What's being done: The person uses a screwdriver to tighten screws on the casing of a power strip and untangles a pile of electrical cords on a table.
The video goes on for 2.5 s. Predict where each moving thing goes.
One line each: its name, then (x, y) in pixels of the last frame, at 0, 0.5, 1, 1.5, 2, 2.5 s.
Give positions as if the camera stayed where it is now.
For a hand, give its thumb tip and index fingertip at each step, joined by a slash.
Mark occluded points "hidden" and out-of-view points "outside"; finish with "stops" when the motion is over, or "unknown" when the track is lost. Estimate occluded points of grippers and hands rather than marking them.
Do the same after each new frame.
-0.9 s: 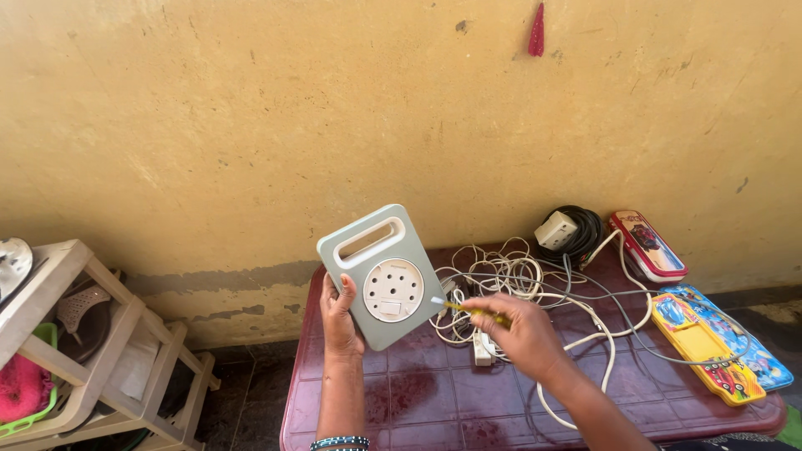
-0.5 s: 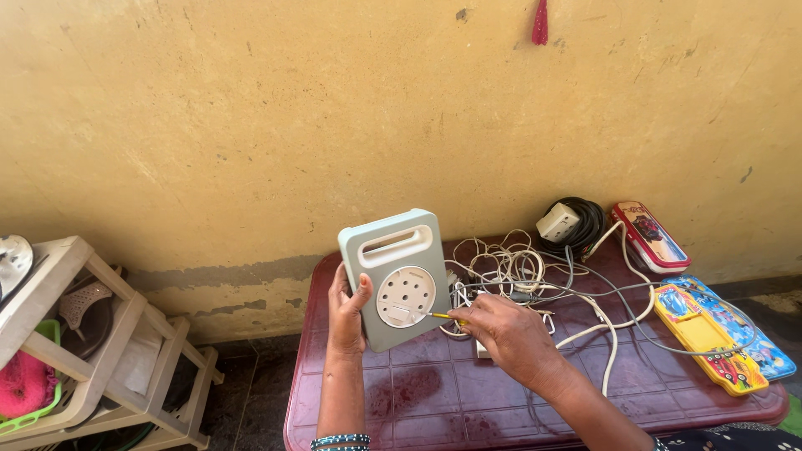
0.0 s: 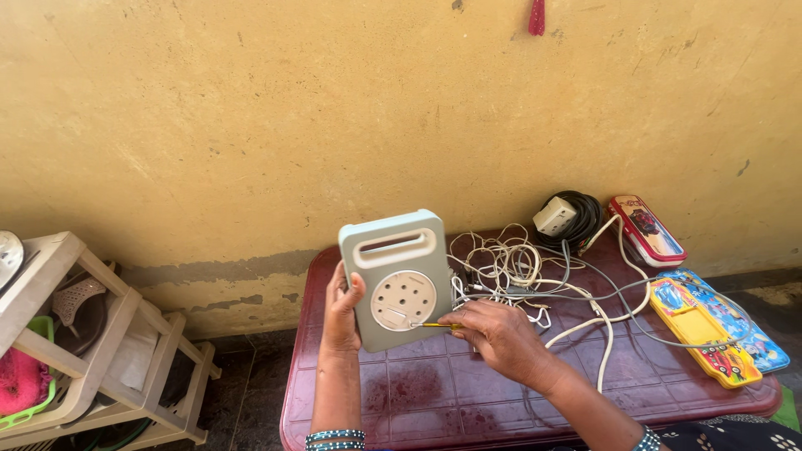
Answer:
grey-green power strip reel with handle: (396, 279) (390, 268) (383, 263) (383, 267) (389, 267) (396, 261)
yellow screwdriver: (445, 326) (419, 317) (422, 310) (423, 325) (419, 317) (427, 311)
left hand: (368, 278)/(367, 252) (351, 268)/(356, 247) (352, 266)/(345, 251) (346, 265)/(348, 256) (373, 261)/(358, 255) (381, 260)/(363, 251)
right hand: (456, 335)/(444, 320) (425, 328)/(417, 310) (431, 315)/(420, 304) (423, 341)/(412, 312) (421, 328)/(409, 302) (423, 318)/(415, 295)

